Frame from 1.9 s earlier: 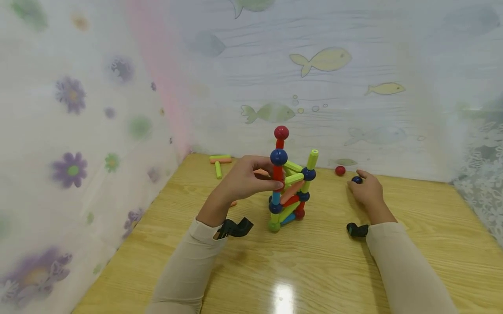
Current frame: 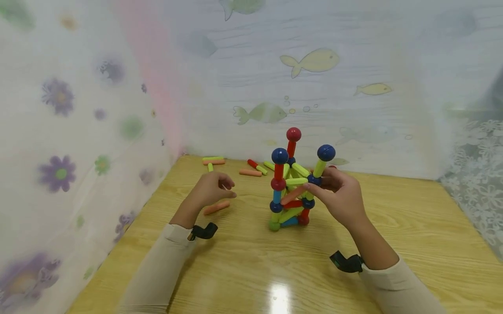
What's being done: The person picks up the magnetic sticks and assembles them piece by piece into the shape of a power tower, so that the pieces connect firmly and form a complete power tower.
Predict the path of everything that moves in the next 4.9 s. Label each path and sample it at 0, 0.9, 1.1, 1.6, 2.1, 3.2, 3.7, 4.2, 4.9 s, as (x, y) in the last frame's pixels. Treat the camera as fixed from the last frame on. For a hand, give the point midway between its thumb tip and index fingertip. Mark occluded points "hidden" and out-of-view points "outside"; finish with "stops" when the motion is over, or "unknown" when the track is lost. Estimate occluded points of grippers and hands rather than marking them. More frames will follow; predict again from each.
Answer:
magnetic stick-and-ball tower: (295, 191) (303, 192) stops
dark blue magnetic ball: (326, 153) (338, 156) (337, 158) (337, 158) (337, 158) (337, 158) (337, 158) (337, 158) (330, 161)
long orange magnetic stick: (217, 208) (219, 202) (217, 199) (217, 197) (265, 176) (299, 180) (308, 178) (316, 175) (310, 172)
left hand: (233, 191) (217, 203) (214, 201) (214, 198) (261, 177) (293, 178) (300, 174) (308, 173) (303, 175)
right hand: (307, 177) (316, 181) (316, 181) (316, 182) (316, 183) (314, 184) stops

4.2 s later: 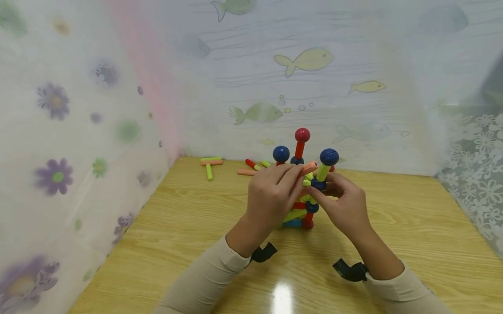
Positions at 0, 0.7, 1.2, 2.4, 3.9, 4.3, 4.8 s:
dark blue magnetic ball: (329, 157) (324, 158) (318, 162) (285, 153) stops
long orange magnetic stick: (305, 171) (302, 169) (295, 168) (295, 160) stops
long orange magnetic stick: (246, 173) (246, 173) (246, 173) hidden (273, 160) (299, 176) (306, 169)
left hand: (302, 171) (298, 174) (288, 191) (261, 172) (272, 165) (294, 180) (297, 174)

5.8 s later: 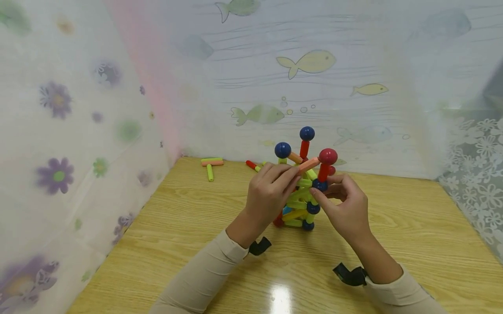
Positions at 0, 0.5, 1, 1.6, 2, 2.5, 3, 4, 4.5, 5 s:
dark blue magnetic ball: (283, 150) (281, 148) (302, 133) (310, 135) (311, 134) (311, 134) (311, 134) (310, 134) (311, 135) (315, 135)
long orange magnetic stick: (296, 158) (296, 157) (313, 157) (317, 160) (317, 158) (317, 158) (317, 158) (315, 154) (314, 152) (321, 154)
long orange magnetic stick: (306, 166) (303, 168) (302, 165) (301, 161) (300, 161) (300, 161) (300, 161) (298, 159) (297, 159) (305, 161)
long lime-green magnetic stick: (210, 173) (210, 173) (210, 173) (216, 164) (219, 159) (286, 171) (311, 177) (310, 168) (305, 170) (315, 171)
left hand: (298, 172) (293, 182) (295, 182) (216, 166) (219, 164) (278, 175) (301, 182) (301, 174) (282, 181) (253, 168)

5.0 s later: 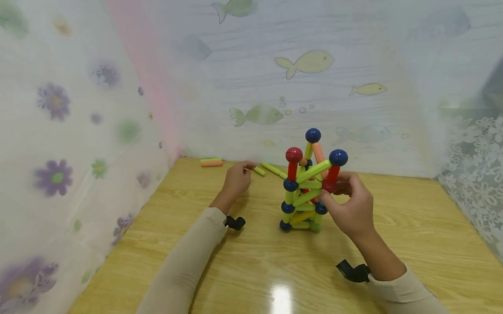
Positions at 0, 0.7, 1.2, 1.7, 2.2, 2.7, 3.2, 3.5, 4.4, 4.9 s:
dark blue magnetic ball: (313, 135) (313, 135) (313, 135) (313, 135) (313, 135) (313, 135) (313, 135) (313, 136) (338, 163) (331, 163)
long orange magnetic stick: (319, 154) (320, 156) (320, 156) (320, 156) (320, 156) (320, 156) (320, 156) (316, 149) (311, 178) (306, 176)
long orange magnetic stick: (303, 161) (305, 162) hidden hidden hidden hidden hidden hidden (314, 160) (312, 158)
short lime-green magnetic stick: (259, 171) (253, 177) (250, 190) (249, 184) (269, 142) (321, 151) (320, 156) (313, 157) (299, 150) (297, 148)
short red magnetic stick: (250, 164) (250, 164) (250, 164) (250, 164) (250, 164) hidden hidden hidden hidden (253, 195)
left hand: (252, 168) (249, 181) (247, 190) (245, 186) (264, 148) (313, 152) (312, 156) (296, 161) (294, 177) (252, 188)

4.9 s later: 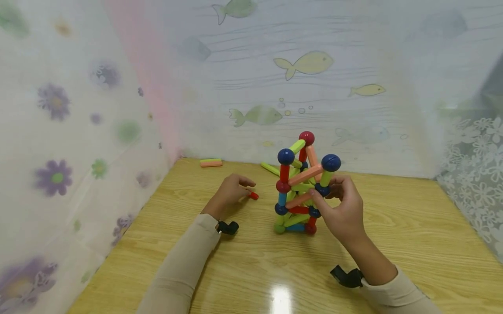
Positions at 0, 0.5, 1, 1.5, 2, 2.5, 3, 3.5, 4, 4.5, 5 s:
magnetic stick-and-ball tower: (302, 190) (301, 190) (302, 190) (301, 190) (301, 188) (306, 188) (304, 188) (319, 188) (319, 189) (312, 188) (306, 188)
dark blue magnetic ball: (331, 162) (330, 162) (330, 162) (330, 162) (324, 163) (293, 160) (290, 158) (305, 159) (304, 158) (296, 155) (293, 154)
long orange magnetic stick: (306, 175) (307, 174) (307, 174) (307, 174) (301, 171) hidden hidden hidden hidden (307, 163) hidden
long orange magnetic stick: (312, 157) (312, 157) (312, 157) (312, 157) (317, 151) (311, 171) (308, 171) (324, 173) (324, 173) (316, 171) (309, 172)
long lime-green magnetic stick: hidden hidden hidden hidden hidden (309, 156) (310, 156) (326, 156) (325, 156) (322, 156) hidden
short lime-green magnetic stick: (297, 147) (299, 145) (299, 145) (299, 145) (303, 142) (314, 144) (315, 144) (333, 146) (333, 146) (329, 147) (326, 146)
short red magnetic stick: (253, 195) (266, 146) (307, 153) (308, 159) (304, 155) (296, 147) (296, 146) (312, 147) (312, 146) (308, 145) hidden
short lime-green magnetic stick: (283, 176) (283, 176) (283, 176) (283, 176) (283, 176) (283, 176) (283, 176) (283, 176) (275, 183) (265, 152) (309, 147)
long lime-green magnetic stick: (270, 168) (270, 168) (270, 168) (270, 168) (270, 168) (270, 168) (270, 168) (275, 170) (267, 169) (248, 167) (248, 167)
left hand: (251, 189) (263, 150) (304, 156) (296, 156) (289, 192) (291, 188) (258, 168) (269, 171) (274, 185) (267, 155) (314, 153)
right hand: (317, 188) (316, 188) (316, 188) (316, 188) (311, 192) (319, 192) (321, 183) (336, 183) (336, 183) (329, 184) (321, 185)

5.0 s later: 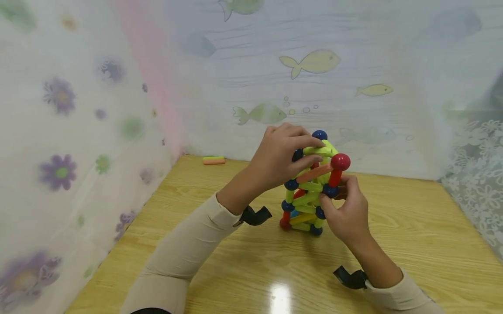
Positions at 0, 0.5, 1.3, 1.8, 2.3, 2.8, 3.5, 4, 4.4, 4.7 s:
magnetic stick-and-ball tower: (310, 188) (308, 189) (306, 187) (305, 186) (287, 186) stops
dark blue magnetic ball: (298, 154) (295, 155) (291, 156) (290, 156) (269, 155) stops
long orange magnetic stick: (314, 174) (314, 174) (310, 174) (309, 172) (289, 173) stops
short lime-green magnetic stick: (331, 147) (326, 148) (323, 148) (321, 146) (300, 146) stops
short red magnetic stick: hidden hidden (302, 146) (300, 145) (281, 144) stops
short lime-green magnetic stick: (317, 151) (317, 159) (313, 158) (313, 157) (291, 156) stops
long lime-green magnetic stick: (256, 171) (256, 171) (256, 171) (256, 171) (255, 171) (255, 171) (257, 127) (273, 125) stops
left hand: (320, 155) (319, 162) (289, 184) (287, 185) (268, 183) (252, 176) (253, 138) (268, 137) (231, 140) unknown
right hand: (325, 186) (323, 186) (320, 186) (317, 186) (298, 199) stops

